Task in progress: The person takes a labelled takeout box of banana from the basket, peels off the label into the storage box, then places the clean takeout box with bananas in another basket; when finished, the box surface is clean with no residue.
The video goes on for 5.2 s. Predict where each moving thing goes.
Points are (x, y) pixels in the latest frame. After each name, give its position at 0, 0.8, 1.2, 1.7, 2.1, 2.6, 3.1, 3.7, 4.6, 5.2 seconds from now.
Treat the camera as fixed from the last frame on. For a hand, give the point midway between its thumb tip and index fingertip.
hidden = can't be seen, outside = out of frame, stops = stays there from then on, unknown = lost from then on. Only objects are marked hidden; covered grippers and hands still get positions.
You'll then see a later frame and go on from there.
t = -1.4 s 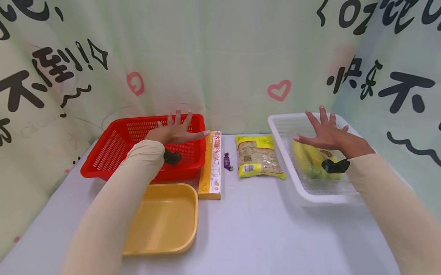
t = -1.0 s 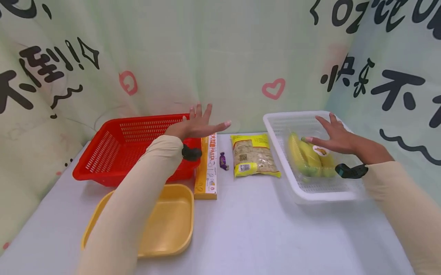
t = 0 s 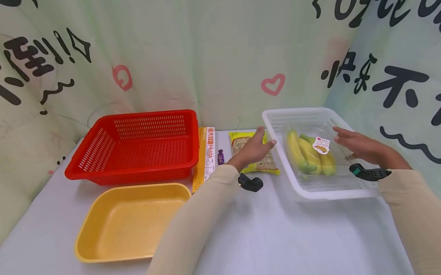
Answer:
clear plastic takeout box of bananas: (314, 150) (314, 150) (314, 150) (314, 151) (314, 147) (316, 140) (310, 136) (289, 146) (263, 165) (248, 195)
white banana label sticker: (321, 145) (321, 145) (321, 145) (321, 144) (321, 139) (324, 132) (320, 127) (297, 134) (269, 153) (255, 185)
left hand: (276, 133) (284, 141) (284, 141) (284, 141) (283, 141) (283, 141) (268, 119) (248, 101) (229, 125) (212, 156)
right hand: (334, 132) (336, 142) (335, 140) (334, 140) (335, 134) (338, 124) (331, 117) (307, 118) (277, 132) (264, 159)

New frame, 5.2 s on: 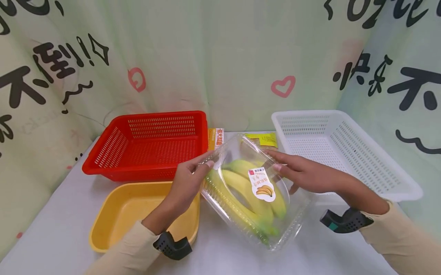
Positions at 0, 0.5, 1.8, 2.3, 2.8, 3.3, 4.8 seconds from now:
clear plastic takeout box of bananas: (253, 192) (253, 213) (256, 227) (260, 229) stops
white banana label sticker: (262, 185) (263, 206) (264, 221) (267, 219) (267, 217) (267, 218) (271, 220)
left hand: (220, 156) (219, 180) (220, 204) (222, 210) stops
right hand: (271, 160) (270, 177) (265, 190) (266, 190) (270, 186) (257, 203) (261, 206)

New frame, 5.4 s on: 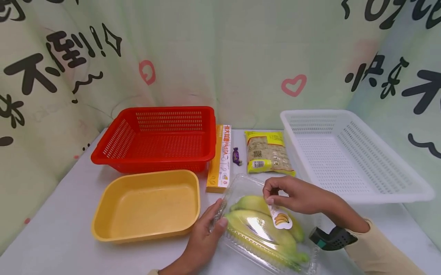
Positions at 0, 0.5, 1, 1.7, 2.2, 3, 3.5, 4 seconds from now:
white banana label sticker: (280, 217) (281, 218) (280, 218) (283, 216) (297, 181) (284, 178) (259, 175) (223, 173)
left hand: (230, 206) (231, 207) (231, 208) (231, 206) (235, 211) (233, 206) (214, 193) (184, 186)
right hand: (272, 200) (275, 202) (273, 208) (279, 202) (292, 181) (285, 173) (262, 172) (233, 173)

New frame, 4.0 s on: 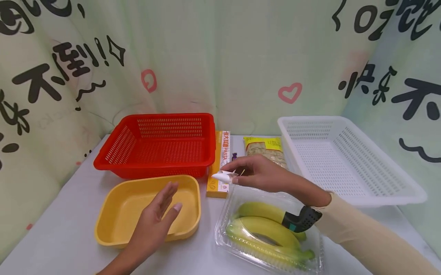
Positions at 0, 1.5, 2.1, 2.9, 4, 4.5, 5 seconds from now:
white banana label sticker: (223, 176) (183, 198) (179, 203) (191, 214) stops
left hand: (185, 189) (116, 195) (127, 205) (130, 212) (174, 200) (203, 200) (227, 209)
right hand: (233, 177) (193, 192) (189, 197) (190, 196) (230, 185) (251, 194) (268, 194)

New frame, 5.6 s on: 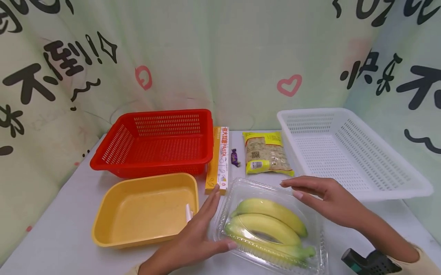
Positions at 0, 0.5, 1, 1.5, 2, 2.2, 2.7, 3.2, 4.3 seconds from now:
clear plastic takeout box of bananas: (269, 226) (269, 226) (271, 225) (270, 224) (266, 222) (265, 222) (257, 215) (239, 204) (205, 164)
left hand: (234, 212) (235, 214) (237, 217) (238, 217) (237, 213) (236, 214) (225, 212) (207, 202) (171, 164)
right hand: (292, 187) (313, 202) (329, 218) (324, 229) (316, 225) (318, 226) (308, 216) (294, 211) (255, 161)

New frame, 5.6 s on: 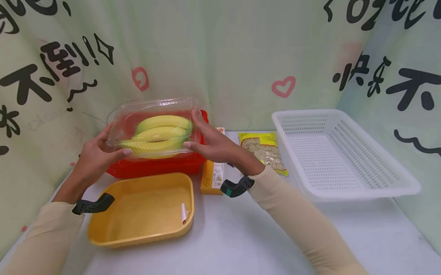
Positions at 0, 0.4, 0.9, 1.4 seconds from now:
clear plastic takeout box of bananas: (154, 130) (155, 132) (156, 139) (156, 142)
left hand: (132, 135) (135, 135) (142, 143) (141, 146)
right hand: (195, 127) (193, 130) (191, 138) (190, 141)

